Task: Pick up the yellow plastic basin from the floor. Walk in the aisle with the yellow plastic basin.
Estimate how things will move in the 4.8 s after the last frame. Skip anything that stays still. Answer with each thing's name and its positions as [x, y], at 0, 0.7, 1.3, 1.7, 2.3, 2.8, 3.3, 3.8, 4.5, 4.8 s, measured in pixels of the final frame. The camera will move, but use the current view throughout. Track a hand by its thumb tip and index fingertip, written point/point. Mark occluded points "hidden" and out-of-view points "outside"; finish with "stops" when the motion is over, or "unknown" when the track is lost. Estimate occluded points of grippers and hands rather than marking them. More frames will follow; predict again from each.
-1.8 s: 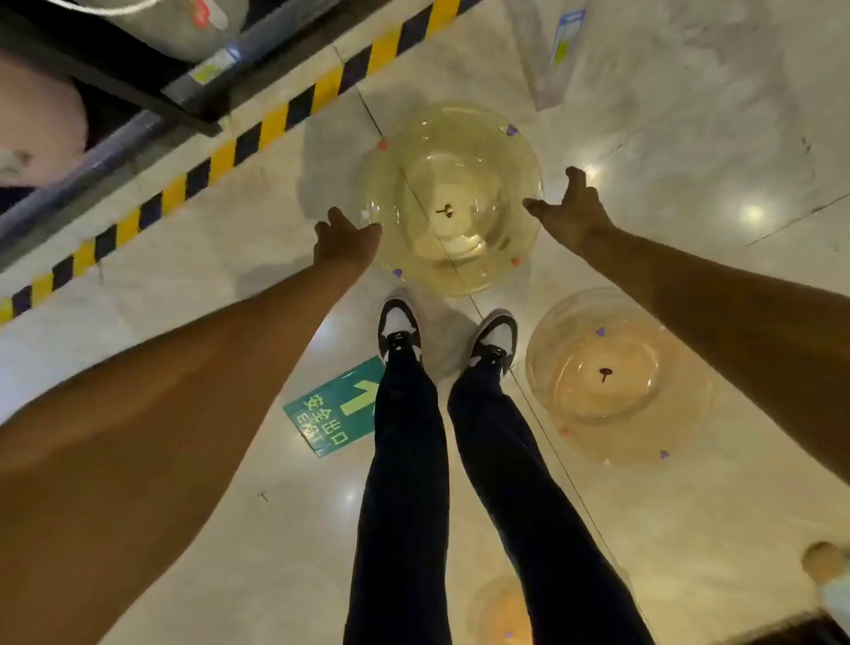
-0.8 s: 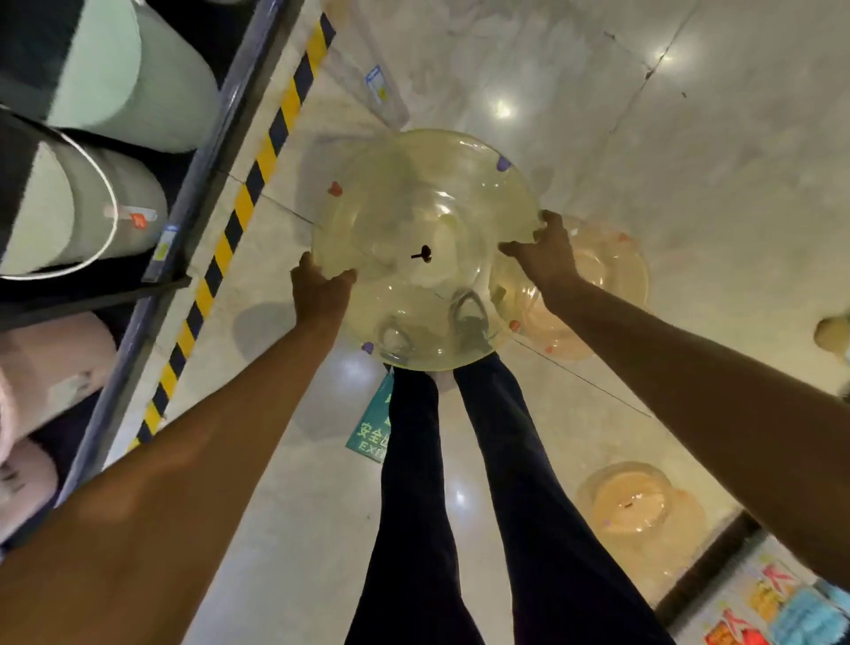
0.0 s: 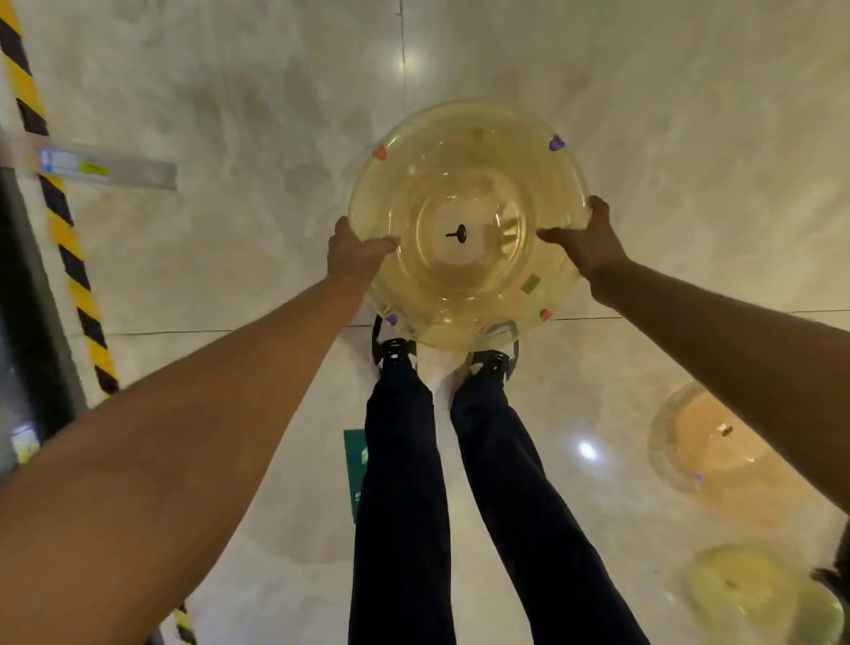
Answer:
translucent yellow plastic basin: [467, 226] [486, 241] outside outside outside [792, 474] outside outside outside outside
left hand: [401, 240]/[364, 231] [429, 240]/[390, 213] outside outside outside [802, 443]/[816, 401] outside outside [809, 631]/[824, 603] outside/[848, 641]
right hand: [536, 231]/[582, 203] [543, 267]/[584, 243] outside outside outside [770, 510]/[763, 526] outside outside outside outside

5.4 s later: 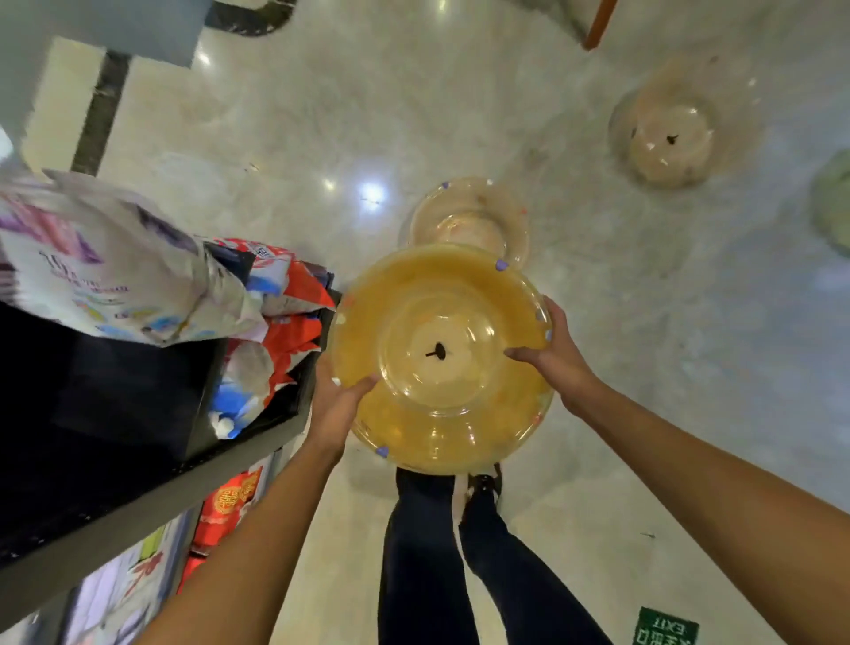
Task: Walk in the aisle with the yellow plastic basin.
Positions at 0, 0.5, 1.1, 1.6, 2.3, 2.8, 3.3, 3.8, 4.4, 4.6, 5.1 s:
translucent yellow plastic basin: [440, 356] [476, 225] [472, 230] [567, 174] [840, 8] [744, 81] [733, 92] outside outside outside outside
left hand: [383, 374]/[347, 346] [434, 229]/[402, 216] [441, 235]/[413, 221] [522, 155]/[493, 130] outside [711, 66]/[691, 47] [709, 69]/[692, 49] outside outside outside outside
right hand: [503, 350]/[537, 297] [522, 228]/[553, 198] [506, 242]/[531, 220] [618, 191]/[652, 171] outside [785, 97]/[804, 107] [762, 118]/[787, 120] outside outside outside outside

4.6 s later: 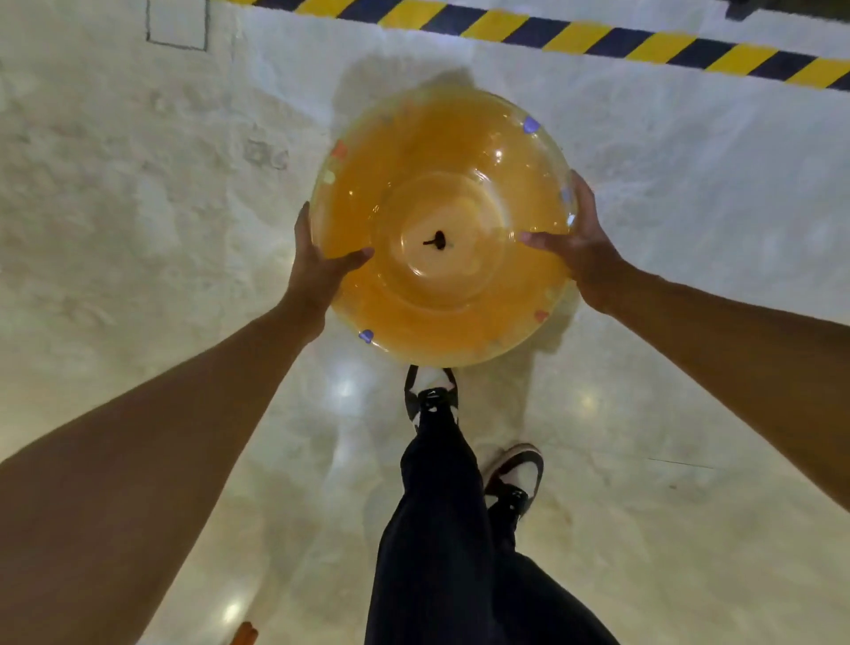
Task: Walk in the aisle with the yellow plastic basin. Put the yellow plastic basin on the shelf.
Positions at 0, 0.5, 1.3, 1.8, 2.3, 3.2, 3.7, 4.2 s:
right hand: [516, 238]/[558, 178] [539, 232]/[579, 174] unknown

